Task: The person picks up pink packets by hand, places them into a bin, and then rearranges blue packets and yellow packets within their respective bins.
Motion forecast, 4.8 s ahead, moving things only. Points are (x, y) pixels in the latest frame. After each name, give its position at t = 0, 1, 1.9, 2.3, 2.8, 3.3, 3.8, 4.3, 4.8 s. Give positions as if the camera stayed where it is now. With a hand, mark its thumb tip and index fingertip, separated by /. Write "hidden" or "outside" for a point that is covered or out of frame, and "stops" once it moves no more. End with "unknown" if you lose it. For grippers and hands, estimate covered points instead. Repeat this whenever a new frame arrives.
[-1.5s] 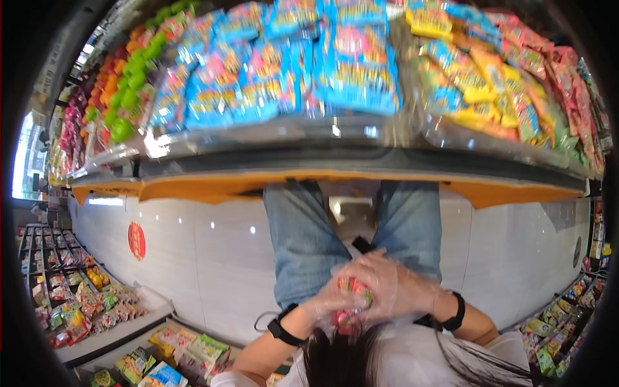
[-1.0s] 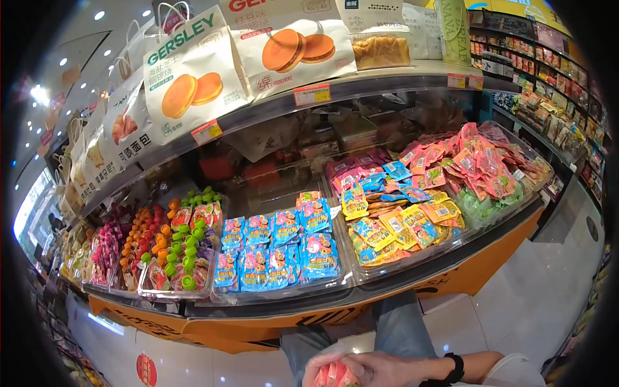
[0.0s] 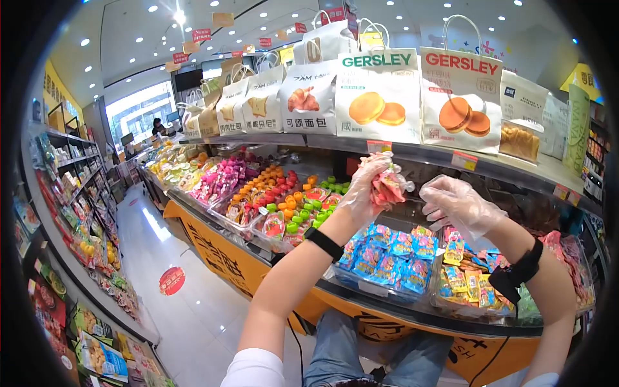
stack of pink snack packets: (388, 187) (400, 254) (408, 254) (407, 252) (407, 248) (404, 252) (396, 260) (389, 266) (398, 264)
left hand: (383, 162)/(389, 156) (416, 243)/(415, 230) (419, 241)/(419, 233) (414, 237)/(424, 237) (400, 223)/(417, 225) (401, 229)/(417, 226) (405, 250)/(412, 243) (405, 283)/(406, 233) (410, 285)/(416, 231)
right hand: (425, 191)/(425, 194) (405, 300)/(407, 201) (414, 285)/(413, 195) (409, 284)/(409, 198) (404, 284)/(408, 195) (411, 283)/(413, 201) (402, 295)/(396, 215) (404, 301)/(389, 269) (404, 287)/(383, 261)

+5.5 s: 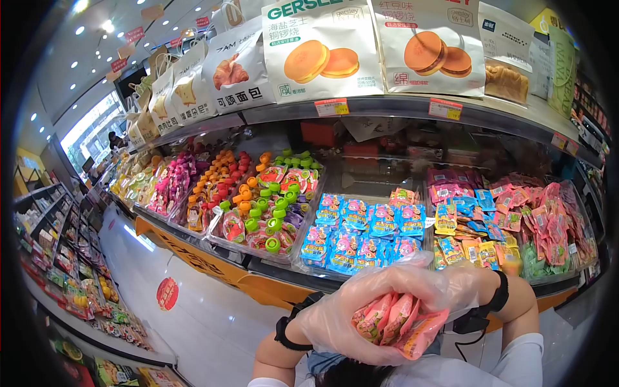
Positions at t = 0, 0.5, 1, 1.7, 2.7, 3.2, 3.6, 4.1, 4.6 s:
stack of pink snack packets: (397, 322) (393, 324) (380, 332) (367, 318) (355, 155) (379, 153) (374, 157) (388, 164) (400, 178)
left hand: (409, 350)/(429, 295) (403, 345)/(427, 306) (381, 340)/(406, 310) (368, 317)/(380, 298) (336, 112)/(362, 127) (323, 154)/(330, 165) (345, 157)/(347, 168) (399, 147)/(399, 157) (409, 171)/(406, 175)
right hand: (408, 366)/(355, 306) (385, 347)/(348, 302) (383, 355)/(360, 322) (372, 340)/(355, 310) (350, 138)/(339, 154) (372, 150)/(366, 161) (367, 151)/(363, 162) (383, 149)/(380, 169) (408, 166)/(420, 179)

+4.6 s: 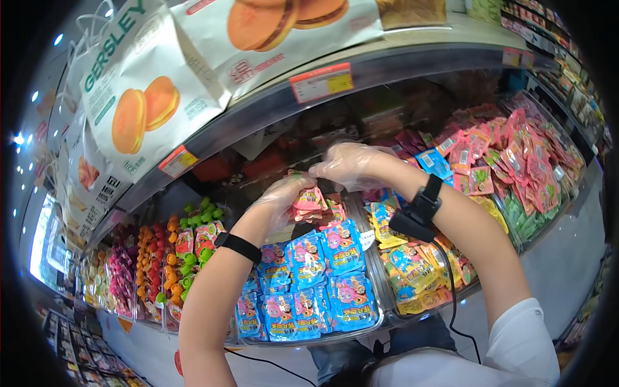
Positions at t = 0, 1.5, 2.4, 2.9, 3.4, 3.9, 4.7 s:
stack of pink snack packets: (308, 195) (324, 205) (320, 212) (326, 216) stops
left hand: (315, 180)/(315, 184) (324, 194)/(325, 201) (314, 189)/(323, 196) (328, 189)/(336, 195) (324, 180)/(335, 192) (332, 186)/(337, 196) (331, 190)/(338, 199)
right hand: (307, 181)/(336, 183) (344, 194)/(333, 186) (337, 204)/(330, 191) (338, 217)/(331, 198) (336, 216)/(330, 201) (334, 211)/(325, 199) (330, 208)/(317, 198)

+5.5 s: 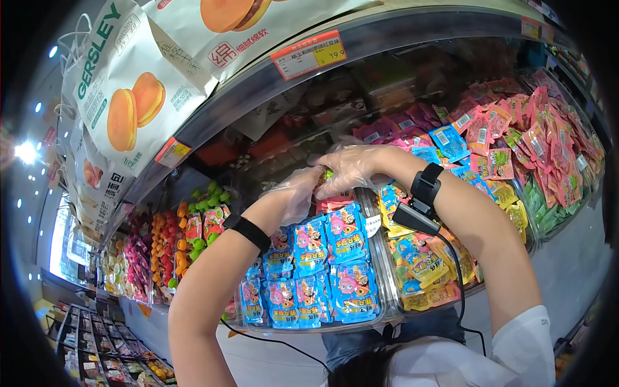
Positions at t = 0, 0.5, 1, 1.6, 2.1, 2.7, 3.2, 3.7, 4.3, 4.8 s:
left hand: (322, 167)/(333, 176) (328, 167)/(337, 185) (327, 169)/(335, 187) (320, 203)/(324, 196) (323, 193)/(327, 199) (336, 184)/(339, 191) (324, 184)/(326, 193) (323, 183)/(325, 190) (319, 194)/(323, 197) (316, 171)/(321, 179)
right hand: (323, 203)/(318, 164) (331, 194)/(323, 179) (333, 191)/(324, 179) (334, 200)/(324, 171) (330, 189)/(322, 165) (334, 188)/(335, 180) (333, 185)/(330, 172) (338, 183)/(332, 174) (340, 186)/(332, 175) (334, 183)/(323, 167)

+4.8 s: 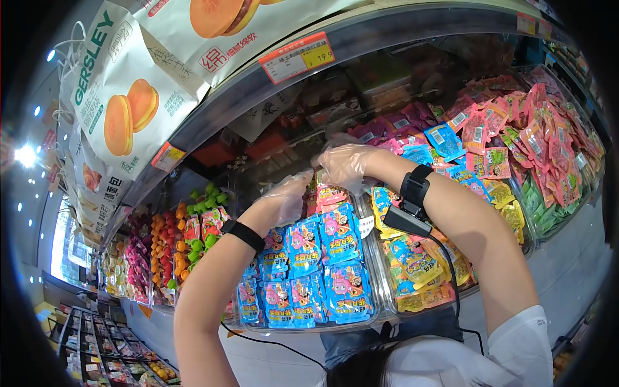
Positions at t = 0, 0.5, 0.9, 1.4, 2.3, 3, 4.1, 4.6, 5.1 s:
left hand: (311, 172)/(317, 180) (314, 175)/(318, 181) (320, 175)/(326, 181) (318, 174)/(324, 179) (321, 170)/(332, 176) (319, 170)/(329, 178) (314, 174)/(323, 180) stops
right hand: (328, 183)/(318, 168) (322, 182)/(320, 169) (325, 179)/(327, 173) (338, 185)/(329, 178) (341, 184)/(328, 176) (341, 181)/(327, 174) (335, 181)/(326, 170) (319, 183)/(321, 174) (321, 184)/(319, 174)

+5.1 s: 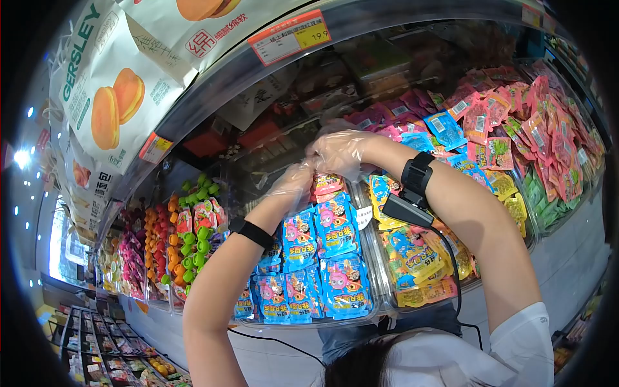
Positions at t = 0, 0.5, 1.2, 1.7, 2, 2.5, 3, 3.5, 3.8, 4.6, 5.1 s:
left hand: (312, 163)/(322, 172) (314, 170)/(305, 170) (313, 167)/(302, 168) (315, 170)/(315, 173) (316, 168)/(320, 176) (313, 165)/(321, 176) (315, 168)/(319, 179) (327, 184)/(313, 177) (327, 182)/(311, 173) (323, 178)/(314, 174) (323, 177)/(315, 174)
right hand: (316, 173)/(314, 163) (318, 175)/(315, 160) (320, 170)/(316, 160) (321, 170)/(317, 164) (321, 171)/(317, 166) (311, 169)/(312, 162) (330, 171)/(318, 162) (331, 175)/(320, 165) (331, 174)/(320, 164) (319, 169)/(317, 165) (320, 171)/(319, 166)

